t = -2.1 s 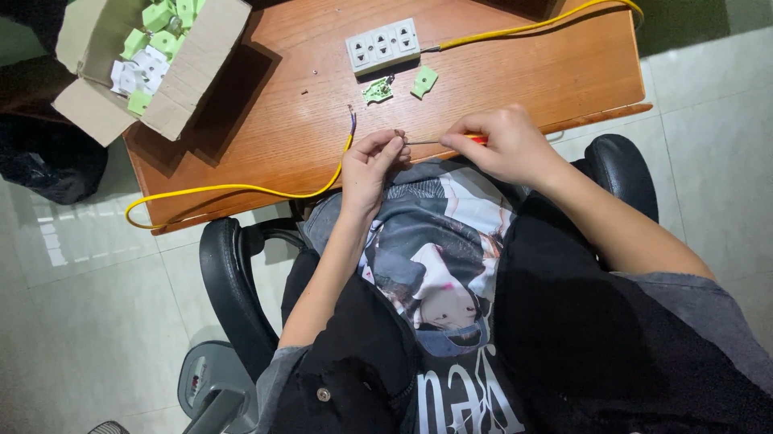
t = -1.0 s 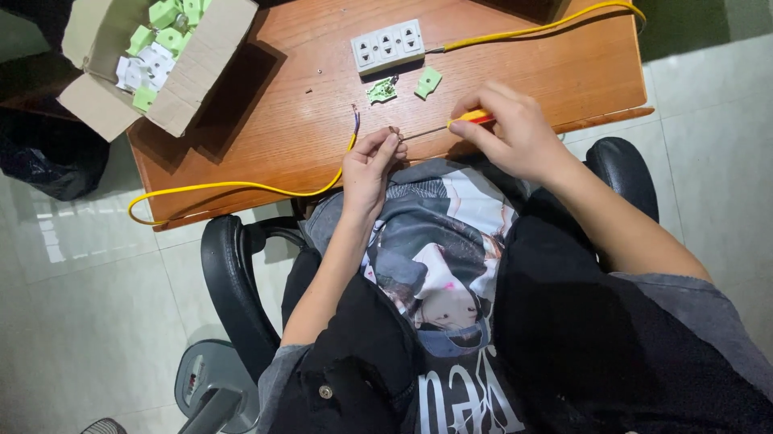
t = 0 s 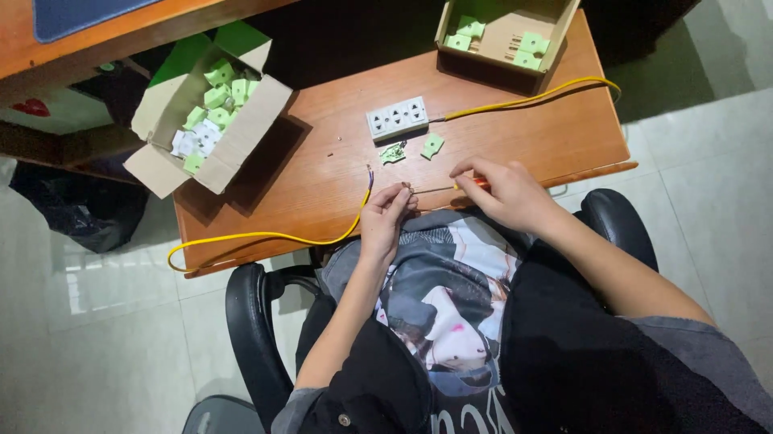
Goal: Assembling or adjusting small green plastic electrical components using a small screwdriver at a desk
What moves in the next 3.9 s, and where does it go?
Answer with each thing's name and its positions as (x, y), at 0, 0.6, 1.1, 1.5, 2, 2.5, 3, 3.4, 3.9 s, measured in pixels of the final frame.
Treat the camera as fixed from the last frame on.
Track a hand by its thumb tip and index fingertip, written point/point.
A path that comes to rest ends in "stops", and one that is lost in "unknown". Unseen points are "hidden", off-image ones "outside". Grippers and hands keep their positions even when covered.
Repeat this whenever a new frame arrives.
small screwdriver with yellow and red handle: (459, 184) (453, 186) (454, 187) (456, 188) (458, 184) (461, 182) (447, 186) (440, 167) (432, 161)
metal plug pin with screw terminal: (407, 187) (411, 186) (412, 187) (412, 186) (409, 186) (404, 185) (429, 200) (419, 188) (408, 171)
left hand: (406, 191)/(404, 184) (410, 187)/(409, 180) (411, 190)/(410, 182) (412, 191)/(411, 184) (409, 192)/(409, 185) (404, 192)/(404, 185) (432, 208)/(432, 199) (413, 197)/(417, 191) (381, 185)/(367, 181)
right hand: (459, 180)/(450, 174) (459, 178)/(461, 182) (460, 183)/(456, 176) (456, 188)/(450, 179) (453, 192)/(453, 181) (459, 189)/(457, 180) (430, 203)/(424, 190) (420, 181)/(422, 174) (420, 171)/(419, 163)

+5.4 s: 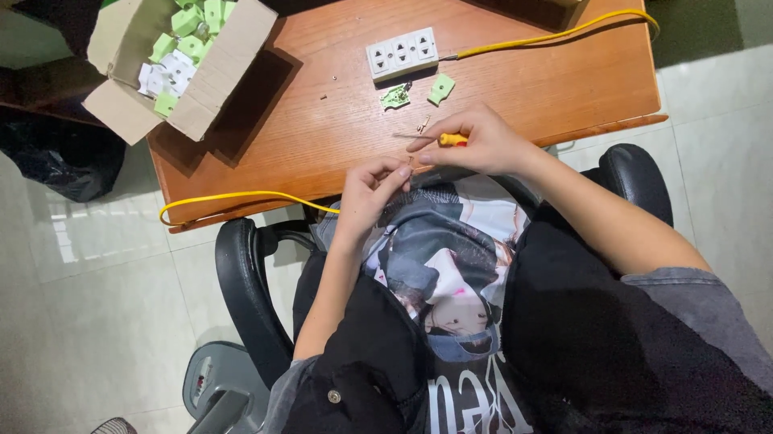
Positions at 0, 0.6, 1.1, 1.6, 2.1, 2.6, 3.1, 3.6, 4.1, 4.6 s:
small screwdriver with yellow and red handle: (440, 139) (435, 148) (438, 157) (443, 144) (436, 158) (438, 139) (439, 160) (436, 162) (437, 166) (434, 169)
left hand: (408, 165)/(413, 164) (416, 173)/(420, 173) (416, 179)/(421, 180) (412, 175)/(418, 173) (416, 179)/(420, 170) (410, 175)/(420, 176) (406, 180)/(416, 191) stops
right hand: (417, 158)/(409, 145) (421, 164)/(422, 154) (424, 175)/(420, 165) (424, 161)/(418, 153) (426, 168)/(423, 161) (421, 156)/(415, 149) (419, 171)/(413, 169) stops

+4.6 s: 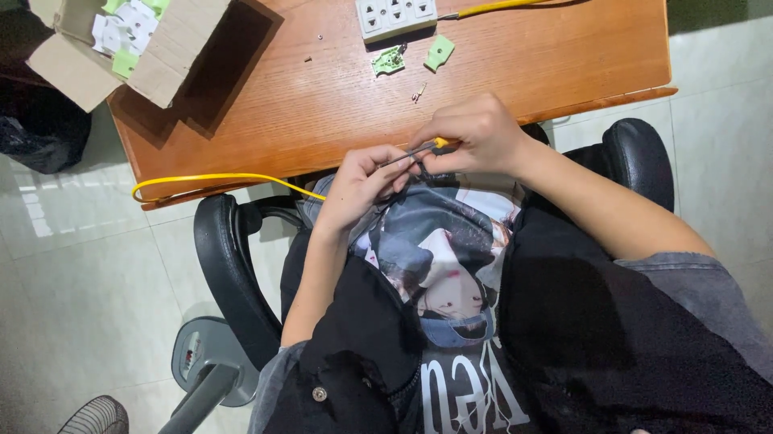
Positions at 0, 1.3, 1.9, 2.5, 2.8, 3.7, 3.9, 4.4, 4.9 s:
small screwdriver with yellow and red handle: (431, 145) (442, 146) (437, 140) (438, 121) (448, 117) (441, 137) (440, 130) stops
left hand: (407, 158)/(416, 168) (409, 164)/(417, 177) (414, 167)/(421, 181) (413, 165)/(415, 162) (404, 157)/(402, 159) (407, 165)/(413, 159) (405, 162)/(411, 158) stops
right hand: (417, 151)/(413, 147) (426, 158)/(416, 156) (425, 157)/(418, 152) (420, 140)/(417, 132) (426, 139)/(421, 130) (417, 153)/(415, 147) (414, 148)/(409, 143) (413, 156)/(412, 146) (411, 158)/(409, 140)

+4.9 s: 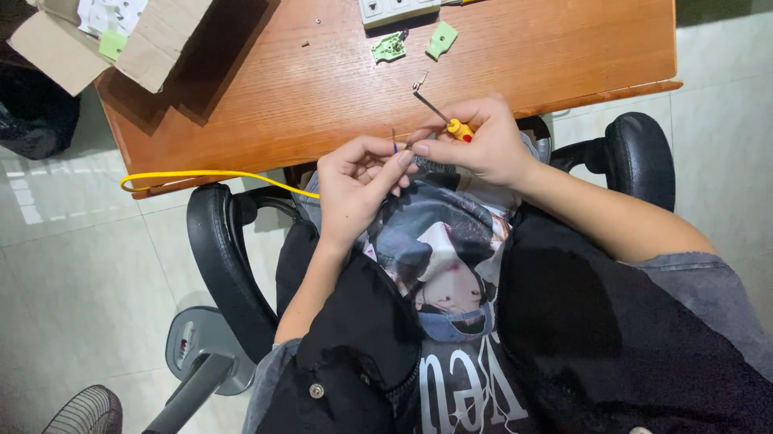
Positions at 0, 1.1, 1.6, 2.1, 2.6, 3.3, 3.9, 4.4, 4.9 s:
left hand: (406, 154)/(406, 144) (415, 165)/(411, 154) (414, 164)/(412, 150) (409, 156)/(409, 147) (413, 160)/(417, 157) (411, 159)/(415, 157) (408, 157)/(414, 152) (400, 147)/(403, 149) (407, 153)/(405, 152)
right hand: (410, 148)/(409, 129) (422, 146)/(418, 140) (419, 149)/(420, 143) (416, 133)/(409, 134) (414, 157)/(411, 141) (417, 161)/(411, 139) (415, 135)/(415, 142) (409, 143)/(407, 128) (409, 141)/(407, 128)

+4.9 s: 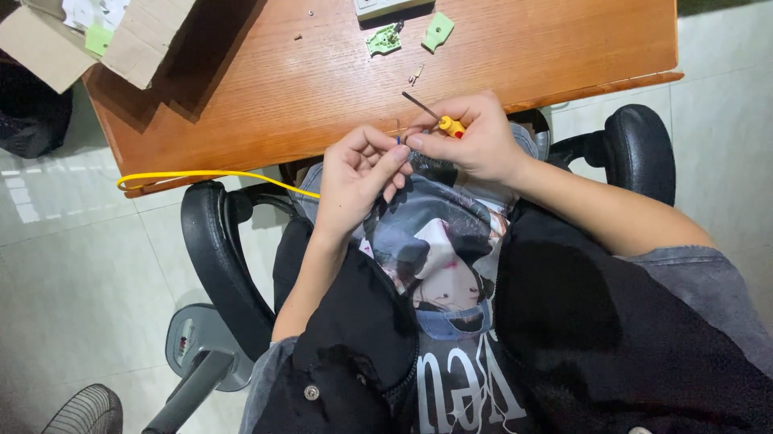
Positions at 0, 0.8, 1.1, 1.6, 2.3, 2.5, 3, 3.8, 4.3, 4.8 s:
small screwdriver with yellow and red handle: (438, 119) (436, 112) (429, 104) (429, 25) (416, 39) (413, 49) (409, 54) (415, 65) (416, 79) (414, 89)
metal plug pin with screw terminal: (396, 29) (396, 29) (396, 29) (400, 30) (396, 55) (392, 67) (387, 70) (388, 91) (390, 103) (391, 109)
yellow cable with stripped wire ends: (225, 172) (227, 159) (233, 159) (218, 145) (206, 119) (201, 128) (193, 133) (203, 156) stops
green plug housing half with molded interior: (383, 40) (383, 40) (383, 40) (385, 40) (379, 66) (377, 82) stops
left hand: (403, 149)/(401, 148) (405, 139)/(401, 134) (398, 128)/(397, 125) (378, 92)/(377, 97) (374, 86)/(360, 66) (378, 102)/(359, 76) (357, 89)/(360, 78) (381, 119)/(382, 104) (382, 125)/(382, 117) (384, 130)/(383, 119)
right hand: (405, 136)/(403, 122) (400, 134)/(403, 118) (397, 118)/(399, 107) (412, 32)/(407, 21) (405, 50)/(397, 41) (396, 60)/(393, 51) (397, 65)/(391, 56) (400, 87)/(387, 81) (404, 93)/(391, 90) (408, 101)/(390, 98)

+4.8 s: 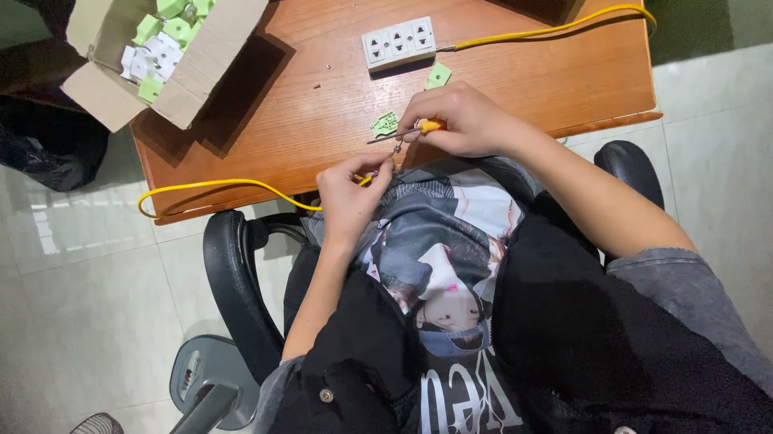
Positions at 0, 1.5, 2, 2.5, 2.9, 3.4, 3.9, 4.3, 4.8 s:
small screwdriver with yellow and red handle: (418, 128) (416, 141) (412, 140) (411, 138) (410, 146) (410, 149) (425, 148) (416, 155) (414, 157)
metal plug pin with screw terminal: (399, 145) (400, 159) (399, 158) (397, 156) (398, 165) (398, 168) (382, 148) stops
yellow cable with stripped wire ends: (236, 182) (243, 197) (244, 196) (242, 195) (243, 197) (241, 196) (235, 199) (237, 196) (239, 193)
left hand: (392, 164)/(391, 154) (398, 173)/(404, 162) (397, 170)/(401, 154) (392, 168)/(398, 153) (394, 171)/(404, 161) (394, 169)/(403, 166) (376, 157)/(384, 153) (375, 153)/(376, 155) (377, 150)/(375, 152)
right hand: (413, 138)/(398, 136) (407, 147)/(400, 148) (406, 143)/(396, 145) (404, 143)/(395, 142) (397, 156)/(395, 154) (400, 154)/(395, 157) (426, 150)/(428, 149) (421, 154)/(421, 157) (418, 158)/(420, 159)

